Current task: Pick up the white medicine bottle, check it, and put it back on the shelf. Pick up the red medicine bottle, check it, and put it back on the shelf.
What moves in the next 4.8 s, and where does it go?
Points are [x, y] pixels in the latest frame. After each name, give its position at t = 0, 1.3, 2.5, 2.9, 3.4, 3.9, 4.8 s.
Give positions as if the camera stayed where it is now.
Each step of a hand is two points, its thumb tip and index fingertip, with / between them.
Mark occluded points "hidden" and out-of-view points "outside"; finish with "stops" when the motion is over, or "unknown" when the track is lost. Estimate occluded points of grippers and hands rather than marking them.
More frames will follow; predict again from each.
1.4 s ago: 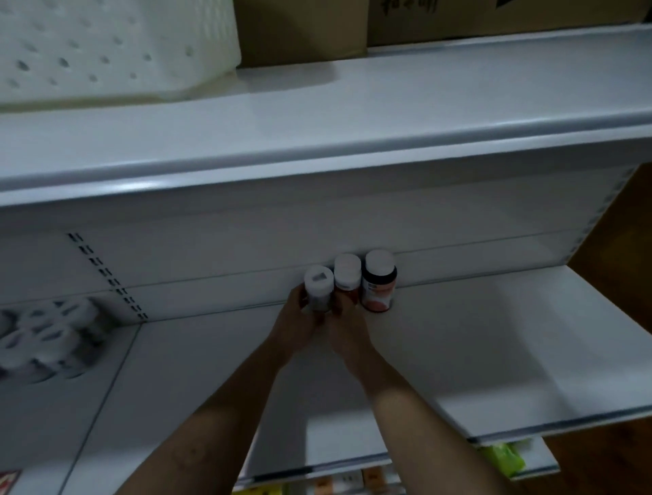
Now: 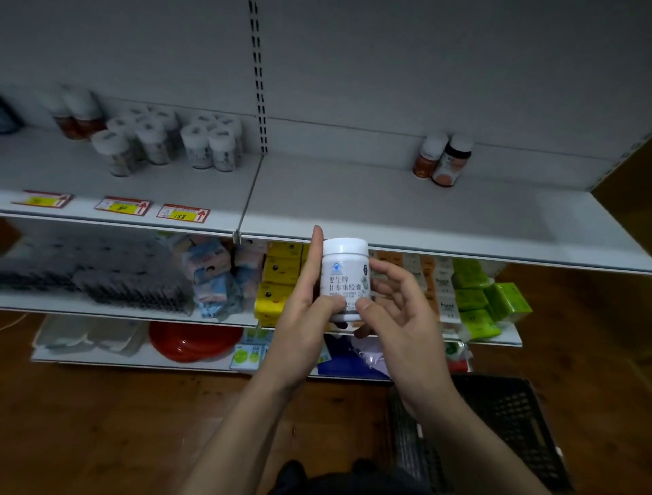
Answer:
white medicine bottle: [345, 278] [372, 275] [197, 199] [205, 178] [203, 169] [192, 160] [192, 160]
left hand: [344, 302]/[330, 225] [407, 293]/[403, 219] [167, 189]/[166, 169] [183, 163]/[178, 159] [178, 151]/[167, 138] [310, 183]/[312, 167] [423, 174]/[426, 153]
right hand: [358, 301]/[368, 263] [433, 289]/[442, 257] [183, 193]/[183, 172] [187, 159]/[184, 145] [202, 173]/[214, 157] [322, 197]/[337, 189] [426, 171]/[432, 157]

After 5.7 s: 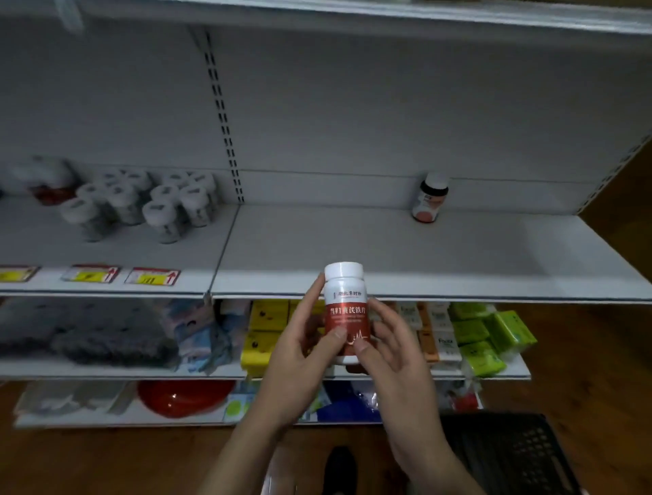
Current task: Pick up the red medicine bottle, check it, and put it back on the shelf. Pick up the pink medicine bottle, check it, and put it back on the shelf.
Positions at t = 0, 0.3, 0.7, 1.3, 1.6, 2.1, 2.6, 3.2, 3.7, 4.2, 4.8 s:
red-label medicine bottle with white cap: [346, 308] [346, 384] [478, 393] [569, 392] [537, 403] [285, 454] outside outside outside [18, 197] [19, 196]
left hand: [351, 329]/[333, 272] [350, 423]/[325, 334] [501, 450]/[463, 339] [595, 436]/[567, 344] [580, 454]/[544, 353] outside/[249, 414] outside outside outside [1, 213]/[5, 200] [48, 241]/[29, 217]
right hand: [352, 342]/[365, 302] [356, 440]/[366, 369] [507, 459]/[521, 387] [607, 459]/[625, 388] [573, 459]/[572, 389] outside/[324, 450] outside outside outside outside [45, 250]/[58, 232]

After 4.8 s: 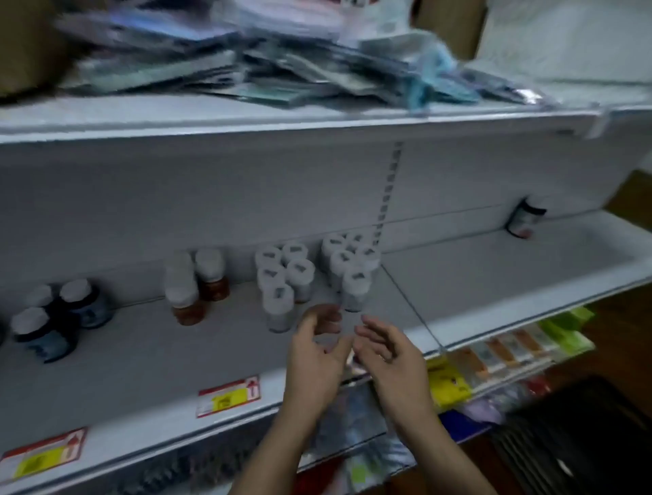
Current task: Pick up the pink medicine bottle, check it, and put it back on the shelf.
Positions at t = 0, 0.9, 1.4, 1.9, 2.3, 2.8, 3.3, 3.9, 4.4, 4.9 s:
dark medicine bottle with pink label: [527, 217] [527, 217] [527, 217] [543, 239] [604, 278] outside outside outside outside outside
left hand: [347, 335]/[343, 314] [585, 290]/[583, 274] [555, 231]/[529, 218] [559, 247]/[548, 239] [631, 280]/[609, 276] outside outside outside outside outside
right hand: [354, 346]/[359, 323] [585, 296]/[591, 283] [558, 232]/[557, 225] [567, 238]/[559, 224] [635, 274]/[614, 254] outside outside outside outside outside

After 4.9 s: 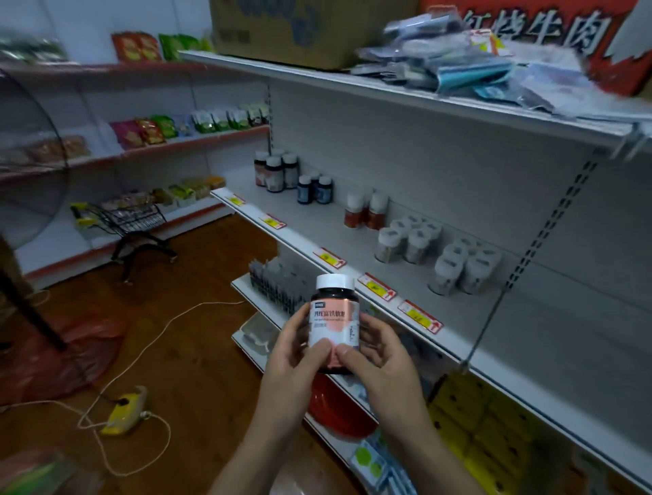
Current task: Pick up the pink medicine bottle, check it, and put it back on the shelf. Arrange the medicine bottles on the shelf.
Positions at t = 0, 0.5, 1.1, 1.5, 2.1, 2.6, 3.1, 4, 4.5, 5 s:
dark medicine bottle with pink label: [334, 322] [284, 246] [251, 194] [237, 168] [246, 168] [246, 168] [246, 168] [252, 173] [251, 173] [247, 166]
left hand: [330, 340]/[318, 303] [281, 254]/[273, 240] [247, 198]/[243, 189] [233, 174]/[235, 166] [239, 177]/[245, 169] [227, 172]/[231, 160] [234, 175]/[238, 158] [250, 184]/[263, 161] [249, 181]/[262, 159] [244, 168]/[255, 155]
right hand: [336, 350]/[350, 317] [286, 262]/[295, 245] [251, 200]/[261, 193] [232, 173]/[243, 164] [240, 171]/[250, 173] [235, 173]/[245, 169] [248, 178]/[261, 173] [264, 169]/[275, 150] unknown

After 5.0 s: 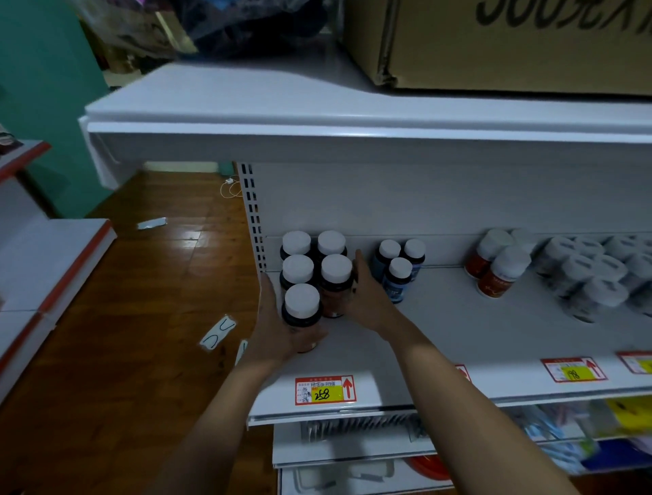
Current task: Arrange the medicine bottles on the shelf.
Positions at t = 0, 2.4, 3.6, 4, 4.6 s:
dark medicine bottle with pink label: [302, 313] [239, 330] stops
left hand: [333, 329]/[274, 273] [515, 286]/[506, 241] [638, 324]/[569, 266] [616, 314]/[564, 246] [644, 313]/[562, 247]

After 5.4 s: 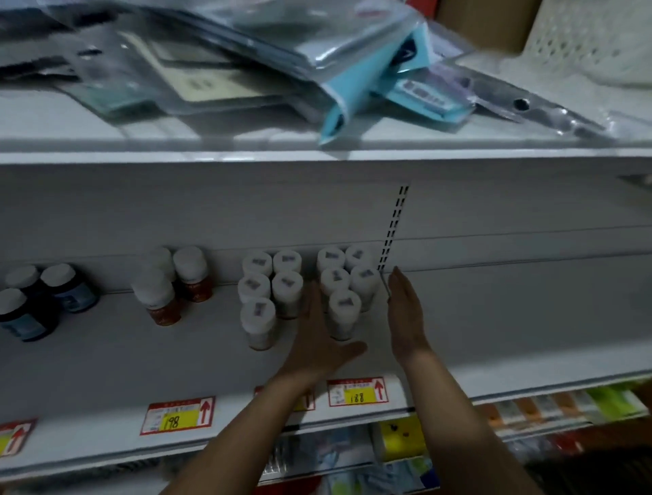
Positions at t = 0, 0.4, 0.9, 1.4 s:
left hand: [370, 340]/[320, 279] [366, 323]/[314, 266] [368, 327]/[321, 269] [379, 327]/[321, 264]
right hand: [393, 275]/[389, 262] [371, 262]/[366, 257] [373, 257]/[365, 253] [407, 266]/[396, 255]

